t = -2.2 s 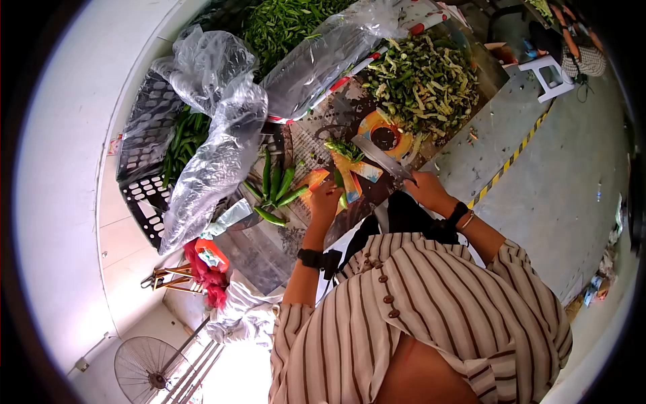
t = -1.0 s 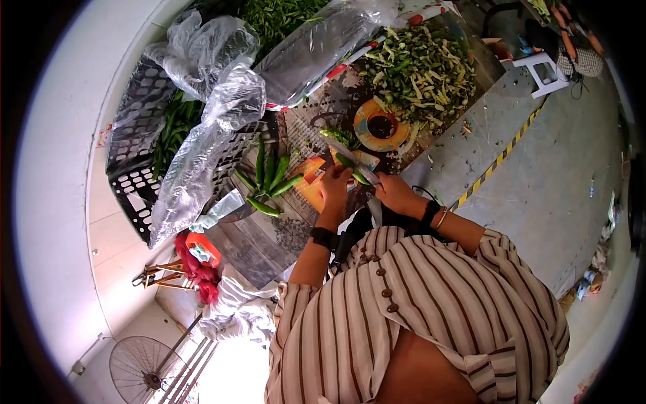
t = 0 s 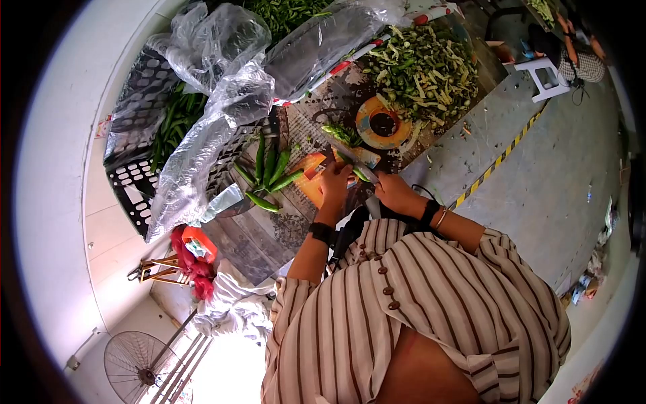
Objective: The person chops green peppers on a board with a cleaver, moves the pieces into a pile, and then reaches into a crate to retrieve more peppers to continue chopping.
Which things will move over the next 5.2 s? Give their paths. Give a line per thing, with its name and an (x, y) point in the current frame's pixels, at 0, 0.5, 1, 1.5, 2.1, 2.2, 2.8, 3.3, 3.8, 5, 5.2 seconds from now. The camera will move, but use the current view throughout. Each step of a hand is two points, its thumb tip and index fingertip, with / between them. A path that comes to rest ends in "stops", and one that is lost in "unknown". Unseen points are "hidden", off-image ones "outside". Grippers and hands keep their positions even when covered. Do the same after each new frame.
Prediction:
steel cleaver: (354, 160) (354, 160) (353, 160) (353, 159) (351, 160) (351, 156) (350, 156) (348, 156) (345, 153) (383, 127) (364, 140)
right hand: (375, 183)/(378, 179) (374, 184)/(377, 179) (373, 185)/(377, 177) (373, 184)/(378, 179) (371, 184)/(375, 180) (373, 182)/(378, 181) (368, 184)/(375, 183) (364, 180)/(371, 181) (361, 175)/(368, 177) (398, 158)/(404, 165) (390, 163)/(394, 166)

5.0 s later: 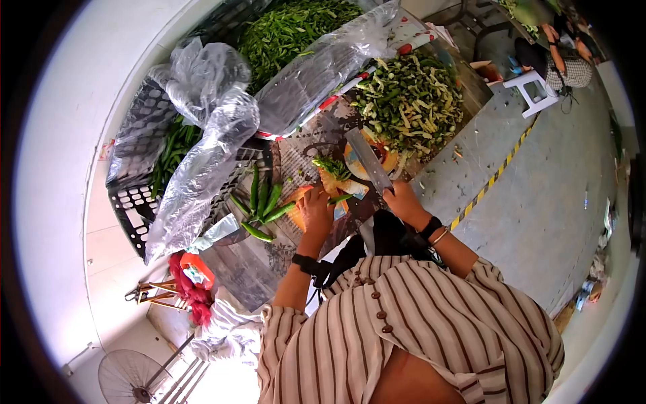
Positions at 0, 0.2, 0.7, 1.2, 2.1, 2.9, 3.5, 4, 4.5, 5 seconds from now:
steel cleaver: (368, 160) (352, 172) (327, 197) (326, 200) (322, 196) (329, 199) (321, 195) (331, 198) (320, 196) (329, 178)
green pepper: (338, 199) (336, 200) (326, 204) (325, 206) (324, 201) (333, 199) (329, 198) stops
right hand: (384, 188)/(390, 195) (376, 194)/(381, 196) (363, 205)/(364, 203) (365, 205)/(364, 202) (356, 201)/(359, 201) (364, 205)/(367, 205) (356, 203)/(358, 202) (362, 206)/(365, 205) (354, 206)/(357, 204) (346, 192)/(353, 192)

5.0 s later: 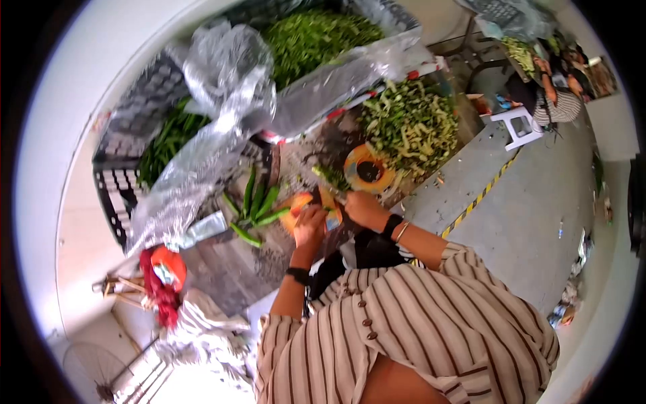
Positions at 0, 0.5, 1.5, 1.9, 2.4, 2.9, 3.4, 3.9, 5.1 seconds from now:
steel cleaver: (329, 187) (327, 200) (320, 211) (319, 208) (330, 189) (327, 199) (324, 190) (323, 199) (318, 194)
right hand: (345, 203)/(350, 203) (353, 216)/(358, 217) (354, 223)/(357, 220) (352, 221)/(353, 219) (349, 207)/(354, 208) (355, 217)/(358, 217) (346, 206)/(351, 207) (350, 216)/(358, 217) (344, 212)/(350, 210)

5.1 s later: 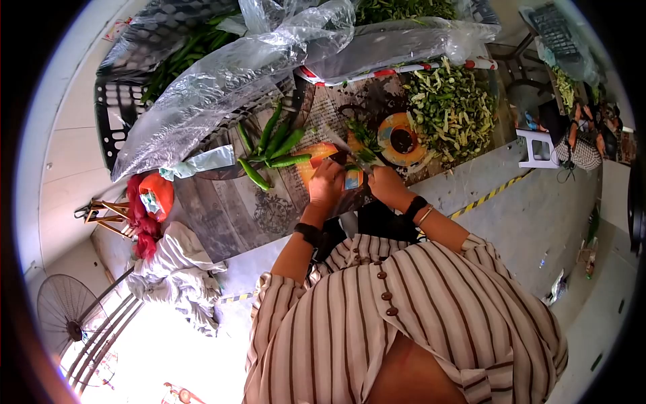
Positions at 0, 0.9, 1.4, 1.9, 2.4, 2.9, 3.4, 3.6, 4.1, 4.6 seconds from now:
steel cleaver: (345, 149) (342, 159) (347, 165) (337, 159) (360, 142) (356, 156) (351, 148) (349, 150) (354, 146) (348, 147)
left hand: (343, 169)/(342, 167) (342, 169)/(341, 167) (342, 168)/(342, 162) (343, 168)/(344, 162) (358, 161)/(358, 155) (357, 164)/(357, 160) stops
right hand: (368, 175)/(374, 175) (368, 178)/(371, 180) (377, 185)/(379, 186) (366, 183)/(369, 184) (382, 168)/(391, 173) (379, 180)/(385, 183) (377, 178)/(381, 181) (372, 176)/(377, 178) (376, 174)/(382, 180) (370, 175)/(375, 177)

